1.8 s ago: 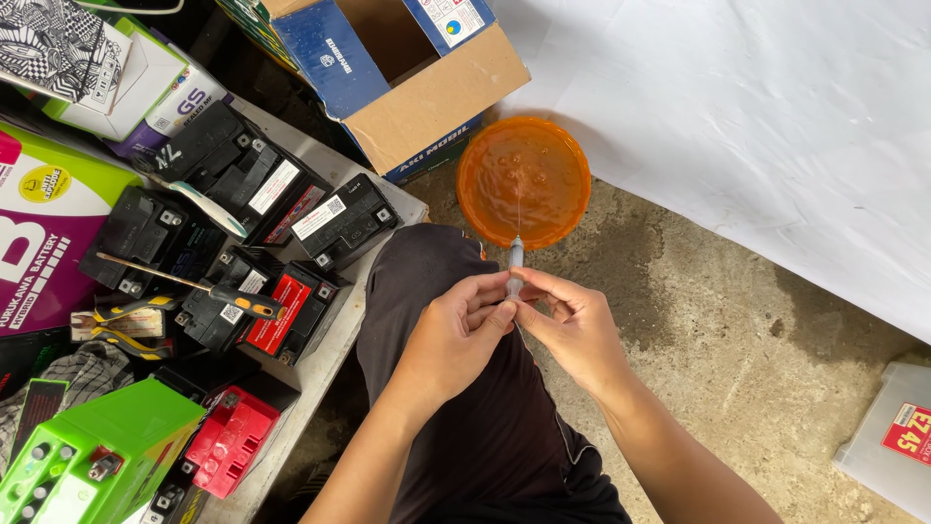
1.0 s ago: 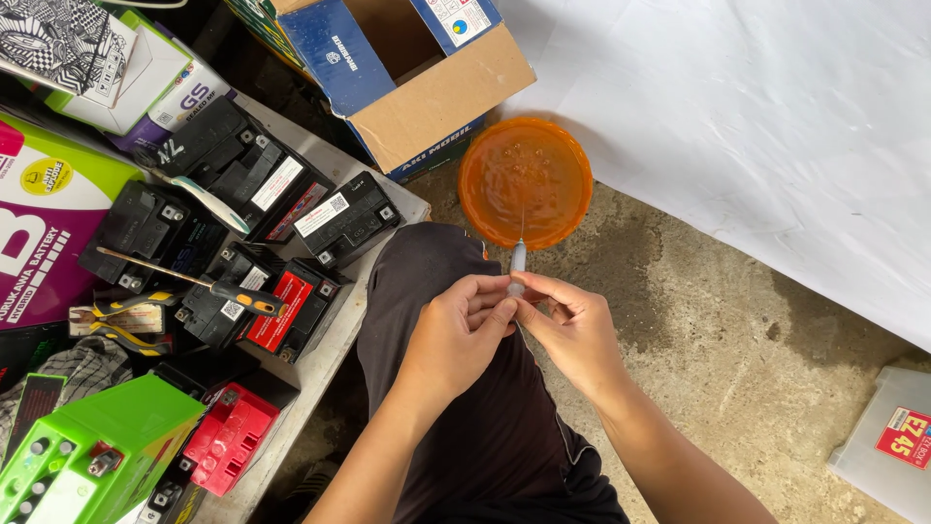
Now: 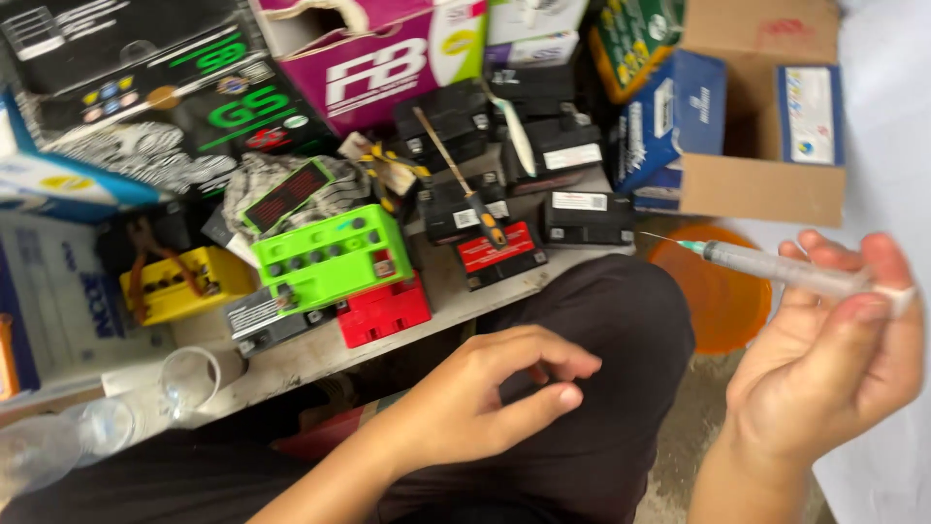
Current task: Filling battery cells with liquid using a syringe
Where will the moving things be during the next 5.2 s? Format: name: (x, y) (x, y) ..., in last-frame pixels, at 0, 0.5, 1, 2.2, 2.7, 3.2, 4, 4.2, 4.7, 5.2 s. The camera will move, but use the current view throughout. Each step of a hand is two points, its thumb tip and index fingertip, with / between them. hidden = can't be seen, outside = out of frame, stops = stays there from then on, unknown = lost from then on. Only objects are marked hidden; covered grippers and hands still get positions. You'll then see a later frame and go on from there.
clear plastic syringe with needle: (793, 272) (350, 192) (328, 209) (273, 243) (262, 195) (266, 199) (264, 184) (262, 184) (271, 212) (264, 216)
left hand: (568, 398)/(588, 375) (231, 370)/(236, 349) (235, 314)/(242, 295) (283, 276)/(280, 239) (278, 239)/(293, 213) (275, 231)/(293, 210) (283, 228)/(297, 198) (281, 229)/(298, 211) (289, 252)/(290, 213) (287, 261)/(289, 222)
right hand: (871, 303)/(879, 240) (373, 167)/(352, 124) (343, 190)/(333, 156) (254, 253)/(232, 216) (228, 175)/(214, 144) (230, 173)/(223, 153) (226, 143)/(225, 140) (221, 145)/(223, 143) (232, 202)/(236, 183) (227, 213)/(230, 195)

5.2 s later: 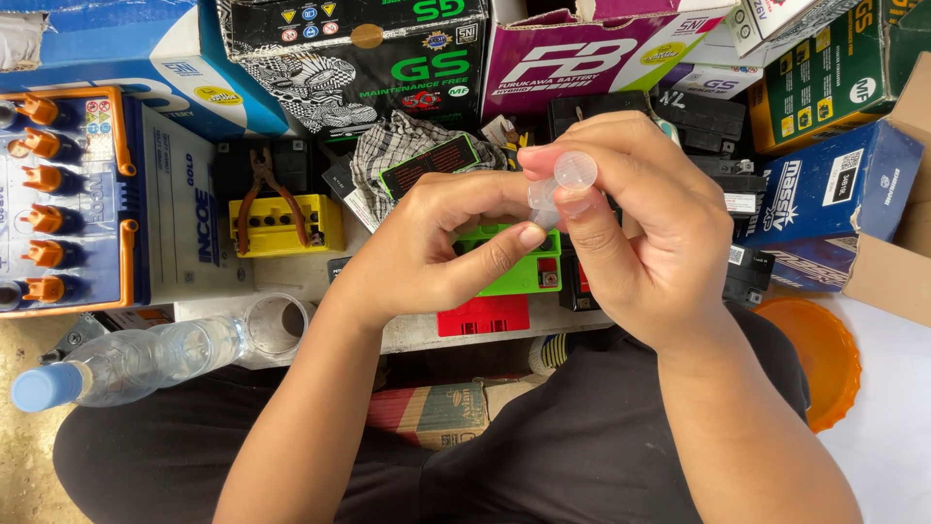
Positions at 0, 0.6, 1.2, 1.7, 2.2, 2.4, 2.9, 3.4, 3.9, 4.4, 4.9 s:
clear plastic syringe with needle: (550, 195) (557, 186) (558, 183) (558, 181) (561, 182) (562, 182) (562, 184) (566, 187) (572, 186) stops
left hand: (528, 244)/(554, 206) (546, 233)/(566, 196) (547, 232)/(568, 199) (543, 232)/(567, 190) (545, 235)/(565, 195) (545, 237)/(566, 197) (547, 238)/(568, 198) (547, 241)/(568, 198) (548, 243)/(569, 200) stops
right hand: (550, 188)/(534, 164) (563, 162)/(545, 149) (565, 152)/(549, 134) (573, 147)/(552, 129) (578, 150)/(556, 131) (580, 149)/(558, 130) (582, 147)/(565, 125) (587, 150)/(570, 122) (596, 148)/(572, 124) (600, 145)/(577, 126) (596, 151)/(582, 124)

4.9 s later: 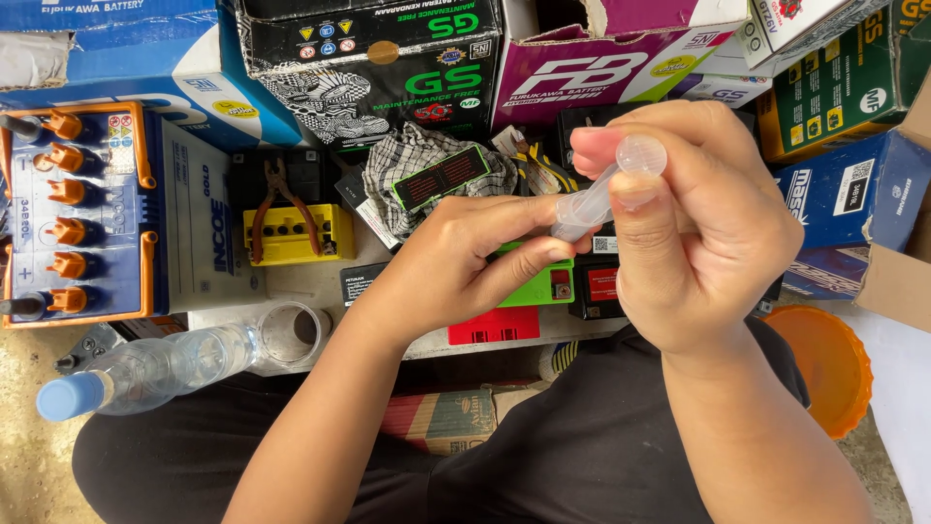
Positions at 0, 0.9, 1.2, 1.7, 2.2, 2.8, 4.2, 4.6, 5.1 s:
clear plastic syringe with needle: (588, 204) (593, 199) (592, 189) (799, 419) outside outside outside outside (898, 459)
left hand: (561, 256)/(587, 215) (560, 255)/(586, 218) (555, 248)/(577, 223) outside/(744, 365) outside outside outside outside outside
right hand: (612, 167)/(597, 140) (622, 157)/(595, 116) (559, 229)/(557, 182) (736, 364)/(830, 375) (901, 487)/outside (845, 511)/(919, 456) (876, 474)/(891, 444) (880, 475)/(886, 445) (870, 470)/(886, 448)

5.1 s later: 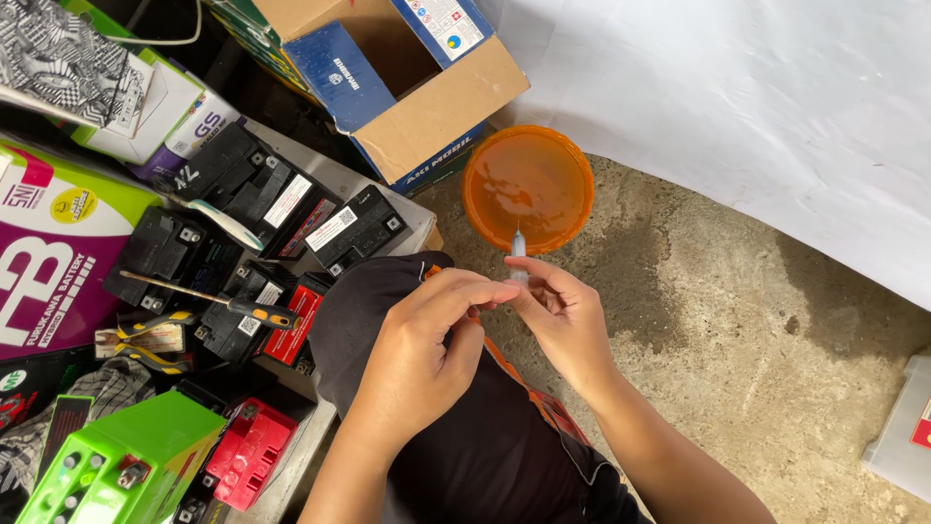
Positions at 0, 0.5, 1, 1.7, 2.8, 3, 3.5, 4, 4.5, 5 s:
clear plastic syringe with needle: (518, 262) (501, 261) outside outside outside outside outside outside outside outside
left hand: (470, 332)/(514, 294) (407, 512)/(445, 499) outside outside outside outside outside outside outside outside
right hand: (508, 296)/(505, 264) (546, 296)/(551, 246) outside outside outside outside outside outside outside outside

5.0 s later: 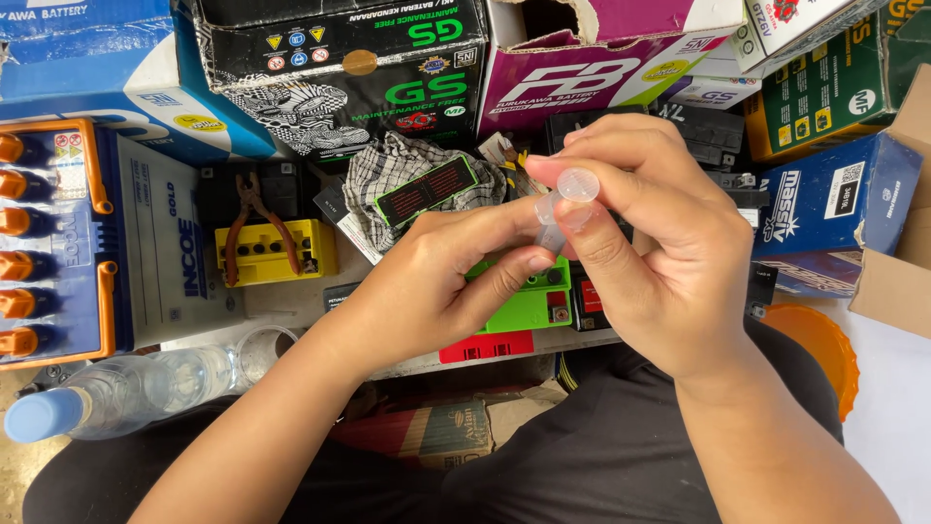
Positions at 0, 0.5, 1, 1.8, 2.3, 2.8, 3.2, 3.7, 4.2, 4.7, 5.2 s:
clear plastic syringe with needle: (556, 215) (557, 214) (558, 219) (558, 245) (556, 240) (562, 252) (562, 244) (565, 237) (567, 234) stops
left hand: (541, 262)/(568, 219) (544, 265)/(565, 228) (546, 269)/(572, 225) (544, 282)/(568, 244) (542, 278)/(567, 248) (542, 286)/(575, 245) stops
right hand: (557, 208)/(541, 168) (557, 206)/(542, 169) (561, 213)/(550, 177) (548, 243)/(542, 208) (550, 238)/(545, 203) (553, 252)/(548, 217) (552, 243)/(551, 207) (559, 238)/(554, 192) (567, 220)/(561, 194) (569, 216)/(568, 187) (576, 210)/(578, 175)

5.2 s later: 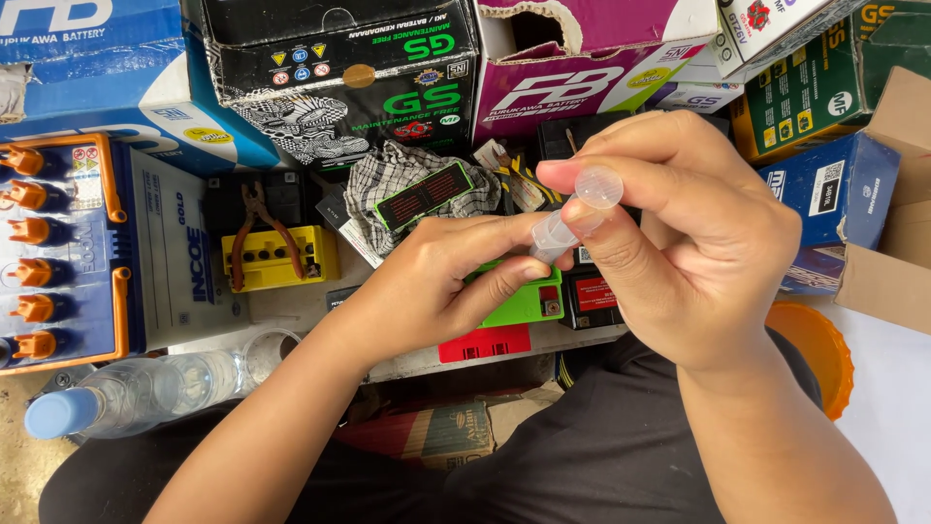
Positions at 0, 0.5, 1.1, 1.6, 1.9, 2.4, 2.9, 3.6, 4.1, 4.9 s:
clear plastic syringe with needle: (559, 227) (564, 226) (569, 224) (577, 220) (585, 212) (589, 212) (602, 278) outside (910, 455) (884, 446)
left hand: (537, 277)/(564, 235) (535, 278)/(562, 235) (536, 279)/(566, 235) (536, 279)/(567, 239) (535, 278)/(566, 237) (535, 278)/(567, 241) (539, 308)/(570, 248) outside (915, 515)/outside (876, 481)/(885, 484)
right hand: (561, 206)/(562, 173) (568, 199)/(568, 160) (578, 190)/(582, 146) (596, 172)/(598, 127) (617, 158)/(609, 112) (627, 169)/(619, 112) (548, 315)/(584, 250) (878, 439)/outside (813, 483)/(861, 424) (805, 475)/(847, 423)

